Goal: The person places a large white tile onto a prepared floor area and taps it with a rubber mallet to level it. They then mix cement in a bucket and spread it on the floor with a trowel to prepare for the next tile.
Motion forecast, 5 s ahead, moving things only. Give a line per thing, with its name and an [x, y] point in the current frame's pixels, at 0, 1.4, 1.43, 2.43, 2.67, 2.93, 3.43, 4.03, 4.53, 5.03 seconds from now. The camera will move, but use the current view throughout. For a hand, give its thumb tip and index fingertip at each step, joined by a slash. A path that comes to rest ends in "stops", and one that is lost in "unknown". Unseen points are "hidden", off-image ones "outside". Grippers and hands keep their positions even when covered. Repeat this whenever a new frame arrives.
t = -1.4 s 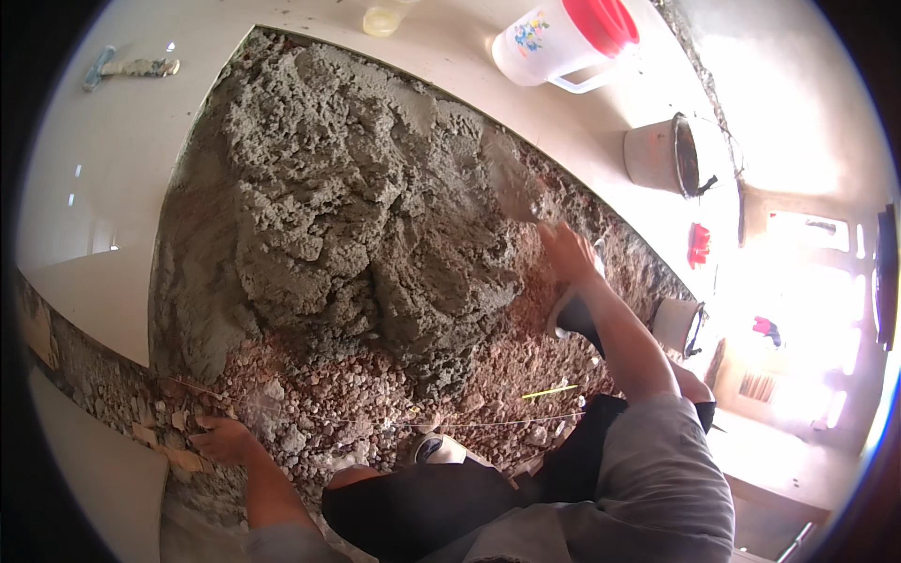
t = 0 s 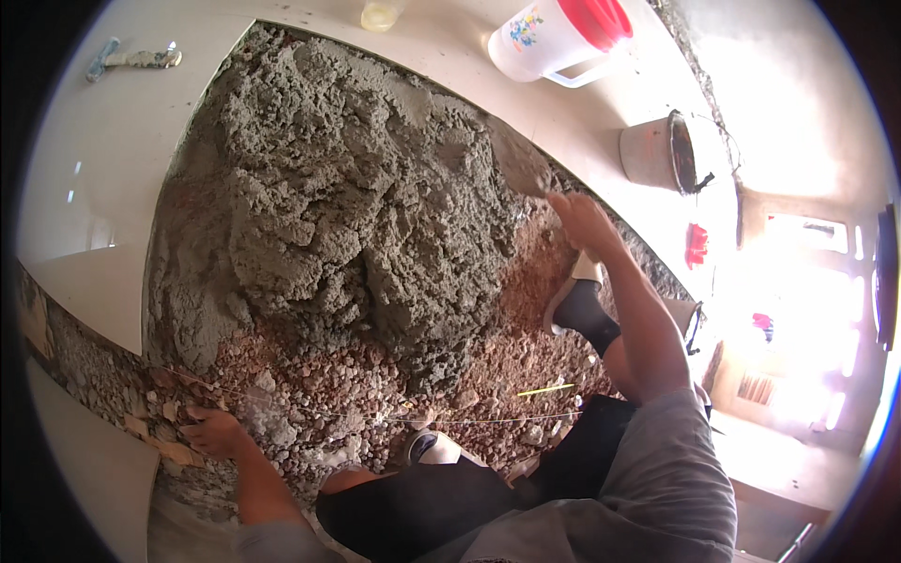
steel trowel with wooden handle: [532, 176] [300, 72] [297, 74] [305, 114] [319, 192] [310, 220] [234, 303] [215, 306] stops
reddish-brown rubble chunk: hidden hidden hidden [162, 377] [162, 377] [162, 377] [162, 377] [162, 377] [162, 377] [146, 393]
left hand: [191, 408]/[182, 429] [201, 412]/[190, 432] [202, 411]/[190, 431] [202, 403]/[189, 423] [201, 401]/[189, 420] [202, 398]/[188, 416] [197, 395]/[183, 415] [202, 386]/[172, 406] [172, 374]/[147, 370] [160, 389]/[154, 399]
right hand: [554, 196]/[563, 227] [328, 76]/[354, 82] [325, 73]/[354, 82] [333, 119]/[364, 134] [345, 189]/[384, 204] [341, 241]/[371, 262] [260, 311]/[292, 305] [238, 317]/[270, 293] stops

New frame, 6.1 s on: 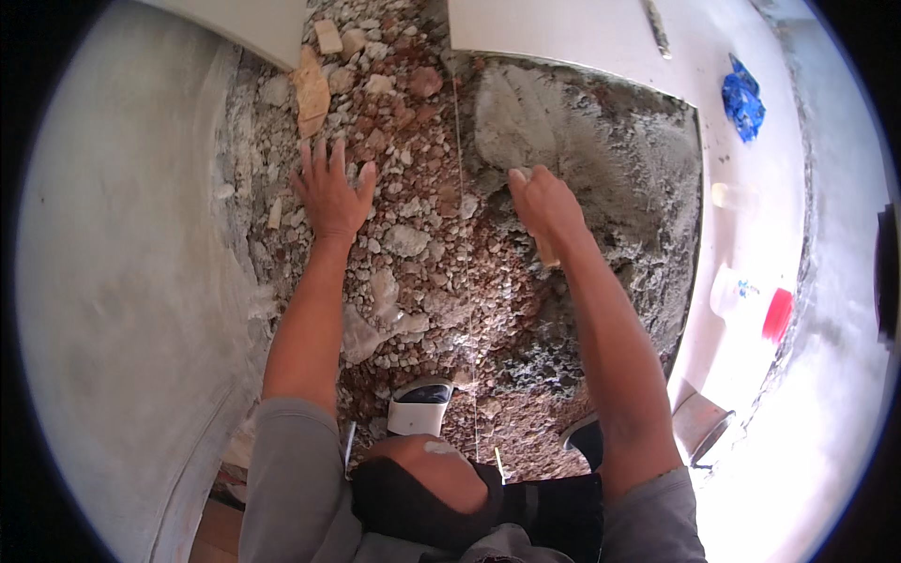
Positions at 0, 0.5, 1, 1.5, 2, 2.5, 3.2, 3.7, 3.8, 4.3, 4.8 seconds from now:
steel trowel with wooden handle: [508, 146] [651, 306] [618, 213] [667, 212] [628, 128] [537, 116] [513, 133] [535, 187] [516, 203] [555, 216] [656, 187]
left hand: [365, 168]/[338, 142] [420, 89]/[419, 59] [339, 150]/[306, 128] [345, 154]/[319, 135] [346, 156]/[320, 138] [348, 156]/[321, 138] [351, 151]/[323, 137] [348, 151]/[322, 137] [347, 151]/[321, 137] [342, 152]/[316, 135] [338, 155]/[313, 138]
right hand: [510, 188]/[533, 188] [634, 342]/[630, 344] [603, 242]/[592, 251] [656, 218]/[642, 229] [640, 151]/[636, 171] [545, 150]/[554, 172] [540, 151]/[556, 162] [543, 238]/[560, 245] [540, 247]/[558, 251] [577, 272]/[585, 272] [634, 200]/[626, 204]

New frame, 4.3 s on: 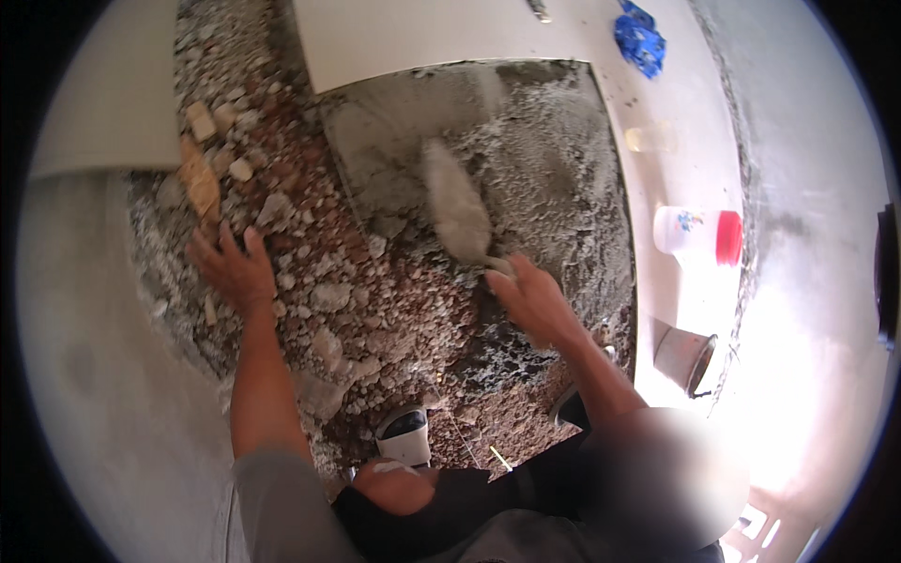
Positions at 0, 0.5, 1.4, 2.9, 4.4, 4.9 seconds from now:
steel trowel with wooden handle: [463, 225] [562, 159] [465, 132] [577, 121] [574, 263] [461, 292]
left hand: [248, 229]/[220, 221] [245, 235]/[218, 225] [242, 238]/[216, 228] [236, 242]/[207, 236] [251, 223]/[222, 219] [254, 220]/[225, 216]
right hand: [500, 274]/[510, 268] [543, 179]/[536, 185] [500, 150]/[520, 152] [588, 139]/[586, 156] [573, 279]/[572, 299] [478, 326]/[491, 321]

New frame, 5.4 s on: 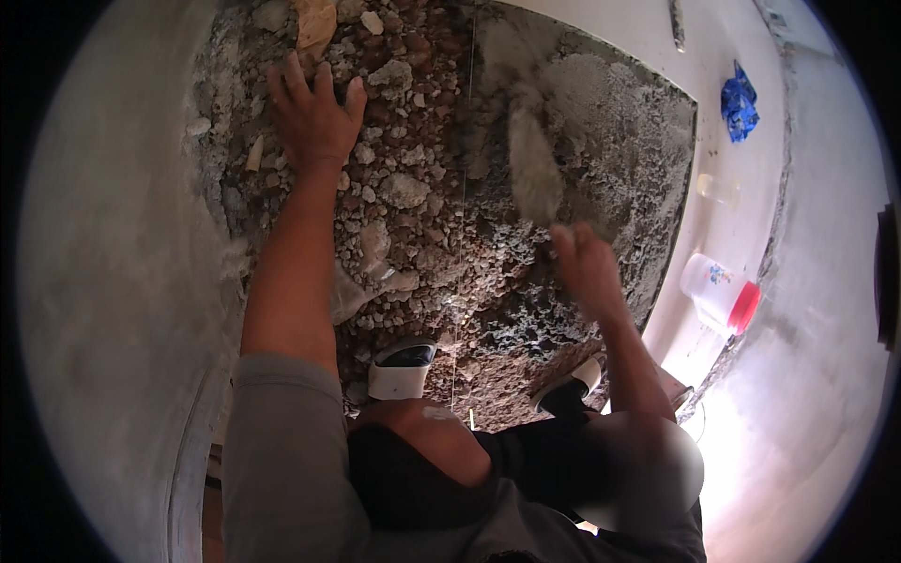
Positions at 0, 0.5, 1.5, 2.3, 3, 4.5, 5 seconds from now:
steel trowel with wooden handle: [538, 186] [532, 261] [514, 148] [558, 155] [598, 303] [656, 164] [579, 298]
left hand: [354, 82]/[323, 63] [352, 85]/[322, 65] [352, 86]/[321, 68] [347, 85]/[317, 68] [314, 71]/[278, 52] [415, 467]/[398, 467] [432, 418]/[413, 413]
right hand: [555, 222]/[566, 234] [564, 295]/[575, 297] [559, 161]/[573, 179] [599, 180]/[600, 196] [619, 338]/[619, 350] [655, 197]/[660, 183] [589, 325]/[592, 316]

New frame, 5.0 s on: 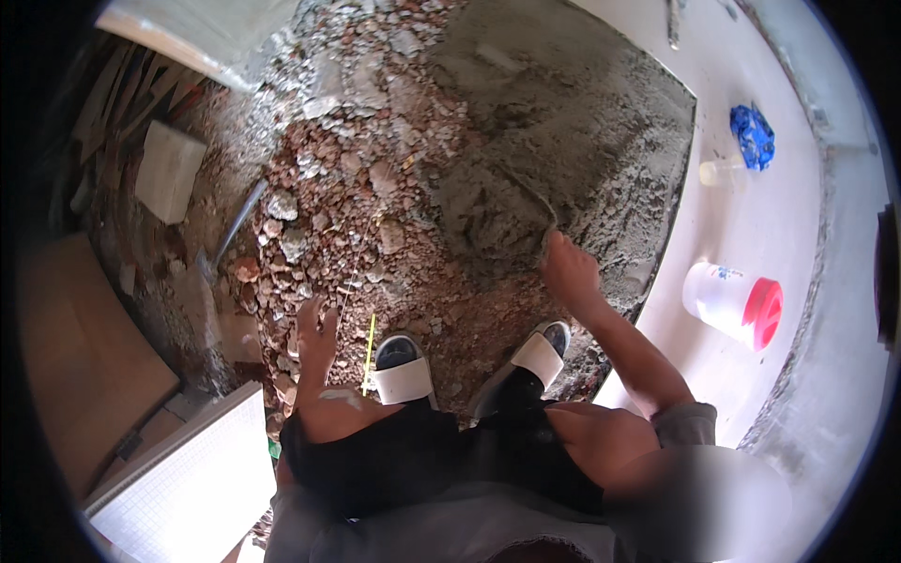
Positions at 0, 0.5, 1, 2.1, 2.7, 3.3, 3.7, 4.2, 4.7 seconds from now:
steel trowel with wooden handle: [542, 211] [542, 222] [535, 206] [658, 112] [560, 177] [544, 181] [514, 181] [489, 65] [436, 220]
left hand: [332, 314]/[318, 300] [355, 305]/[343, 296] [354, 308]/[347, 304] [336, 317]/[336, 315] [327, 308]/[332, 306] [292, 239]/[274, 228] [312, 224]/[278, 211] stops
right hand: [551, 257]/[557, 246] [543, 258]/[554, 253] [547, 257]/[570, 260] [647, 154]/[662, 154] [587, 207]/[600, 206] [540, 222]/[557, 221] [516, 208]/[510, 230] [509, 84]/[526, 108] [465, 235]/[495, 236]

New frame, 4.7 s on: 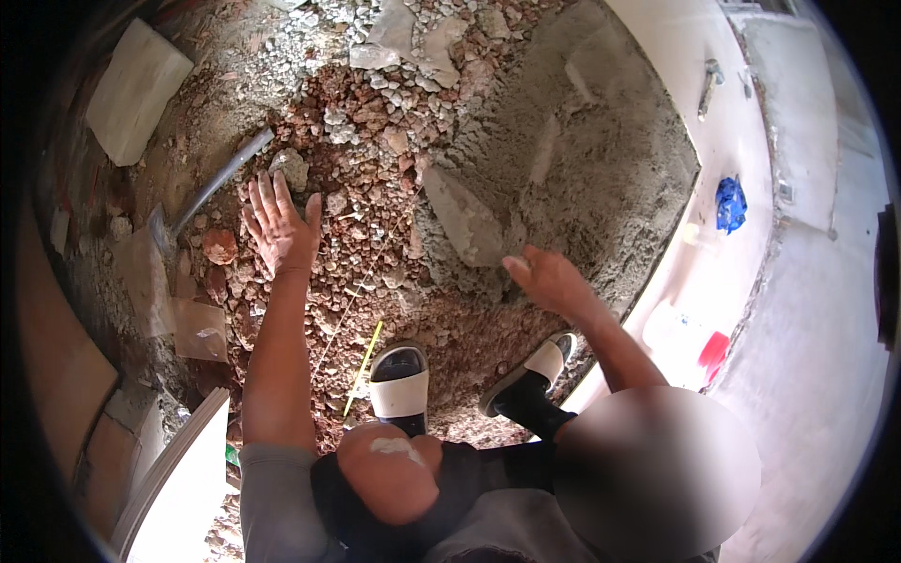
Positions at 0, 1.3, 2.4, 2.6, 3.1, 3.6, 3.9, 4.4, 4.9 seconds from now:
steel trowel with wooden handle: [473, 231] [608, 100] [556, 179] [554, 153] [612, 228] [622, 287] [690, 202] [609, 227] [665, 100]
left hand: [314, 195]/[273, 170] [297, 364]/[280, 355] [305, 418]/[283, 413] [298, 400]/[273, 393] [272, 386]/[247, 375] [212, 327]/[182, 308] [129, 377]/[99, 356] [556, 468]/[479, 403] [415, 519]/[289, 473]
right hand: [511, 259]/[527, 261] [626, 125]/[625, 147] [582, 202]/[586, 192] [581, 190]/[589, 179] [610, 260]/[617, 257] [618, 308]/[622, 308] [673, 232]/[678, 231] [623, 264]/[625, 256] [660, 130]/[665, 126]

